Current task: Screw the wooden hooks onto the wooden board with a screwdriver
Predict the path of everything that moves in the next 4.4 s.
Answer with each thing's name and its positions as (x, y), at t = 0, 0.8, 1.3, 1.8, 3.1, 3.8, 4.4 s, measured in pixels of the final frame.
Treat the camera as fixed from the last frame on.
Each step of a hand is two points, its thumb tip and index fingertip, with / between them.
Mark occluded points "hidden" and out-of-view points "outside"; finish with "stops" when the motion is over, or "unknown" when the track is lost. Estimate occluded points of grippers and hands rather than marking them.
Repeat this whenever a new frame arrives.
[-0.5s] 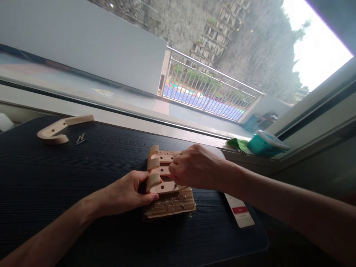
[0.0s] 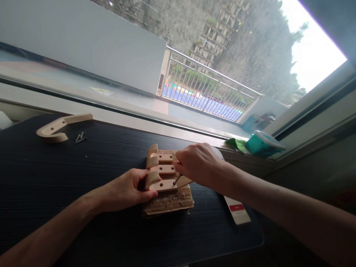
black-handled screwdriver: (180, 174) (182, 170) (182, 176) (187, 171) (189, 171) (193, 181) (190, 172)
left hand: (161, 193)/(163, 187) (161, 193)/(165, 185) (162, 192)/(163, 186) (163, 192)/(163, 186) (164, 194)/(161, 186) (166, 190)/(162, 180) (167, 189)/(161, 181)
right hand: (179, 161)/(186, 167) (177, 155)/(186, 164) (182, 169)/(185, 173) (188, 172)/(190, 171) (190, 169)/(191, 170) (197, 174)/(191, 176) (192, 169)/(192, 170)

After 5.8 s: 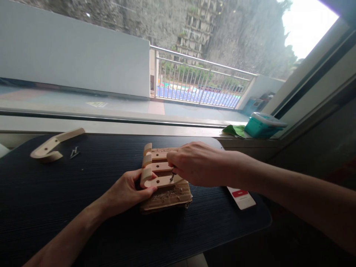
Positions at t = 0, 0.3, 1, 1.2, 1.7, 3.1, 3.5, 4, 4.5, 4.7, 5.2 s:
black-handled screwdriver: (174, 173) (176, 171) (175, 170) (176, 169) (174, 172) (177, 167) (175, 173) (178, 169) (177, 166) (178, 166) (173, 174)
right hand: (179, 167)/(176, 171) (176, 161)/(180, 165) (170, 158)/(177, 161) (173, 155)/(179, 157) (174, 163)/(176, 165) (180, 164)/(181, 165) (178, 165)/(182, 169) (183, 166)/(181, 167) (178, 165)/(183, 168) (180, 165)/(183, 166) (177, 167)/(174, 169)

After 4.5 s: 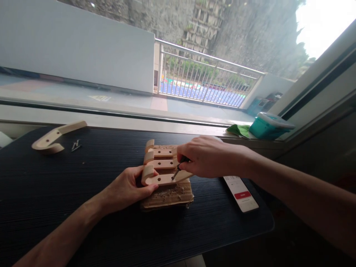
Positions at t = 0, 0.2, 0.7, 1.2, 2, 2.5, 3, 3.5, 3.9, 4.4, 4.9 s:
black-handled screwdriver: (180, 165) (182, 165) (176, 173) (175, 173) (180, 164) (183, 166) (177, 179) (180, 175) (179, 177) (178, 179) hidden
left hand: (160, 184)/(158, 179) (160, 184)/(158, 179) (160, 185)/(158, 179) (159, 186)/(158, 177) (158, 187)/(157, 177) (159, 190)/(155, 184) (156, 194)/(157, 184) (156, 193)/(156, 189) (157, 193)/(157, 186) (156, 193)/(155, 189) (157, 193)/(156, 186)
right hand: (182, 163)/(186, 167) (184, 163)/(186, 165) (180, 165)/(177, 168) (172, 161)/(177, 160) (176, 145)/(183, 151) (186, 168)/(185, 167) (184, 171)/(190, 177) (182, 168)/(188, 173) (181, 171)/(190, 179) (188, 172)/(191, 178) (180, 181)/(192, 190)

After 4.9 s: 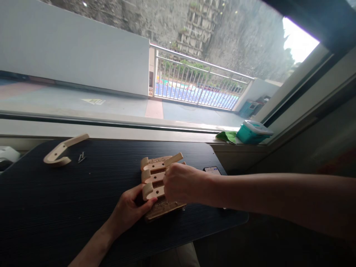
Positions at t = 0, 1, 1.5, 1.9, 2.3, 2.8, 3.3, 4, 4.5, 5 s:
black-handled screwdriver: hidden hidden (172, 181) (171, 183) (171, 182) (171, 184) (171, 185) (175, 176) (193, 173) (193, 176)
right hand: (171, 188)/(180, 194) (171, 185)/(180, 191) (175, 180)/(174, 178) (176, 177)/(177, 182) (174, 175)/(177, 177) (173, 179)/(175, 183) (172, 177)/(176, 177) (173, 165)/(178, 169) (198, 176)/(193, 171) (188, 180)/(185, 180)

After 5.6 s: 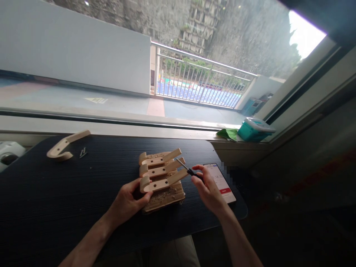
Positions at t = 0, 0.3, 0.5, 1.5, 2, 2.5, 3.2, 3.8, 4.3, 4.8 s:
black-handled screwdriver: (190, 171) (185, 172) (180, 172) (164, 179) (167, 173) (164, 180) (165, 181) (168, 174) (165, 177) (168, 174)
right hand: (192, 175)/(190, 170) (188, 175)/(182, 172) (182, 175)/(177, 174) (165, 172)/(166, 176) (171, 171)/(169, 171) (168, 173)/(172, 177) (167, 174)/(172, 179) (172, 171)/(168, 171) (166, 168)/(168, 171) (173, 170)/(172, 171)

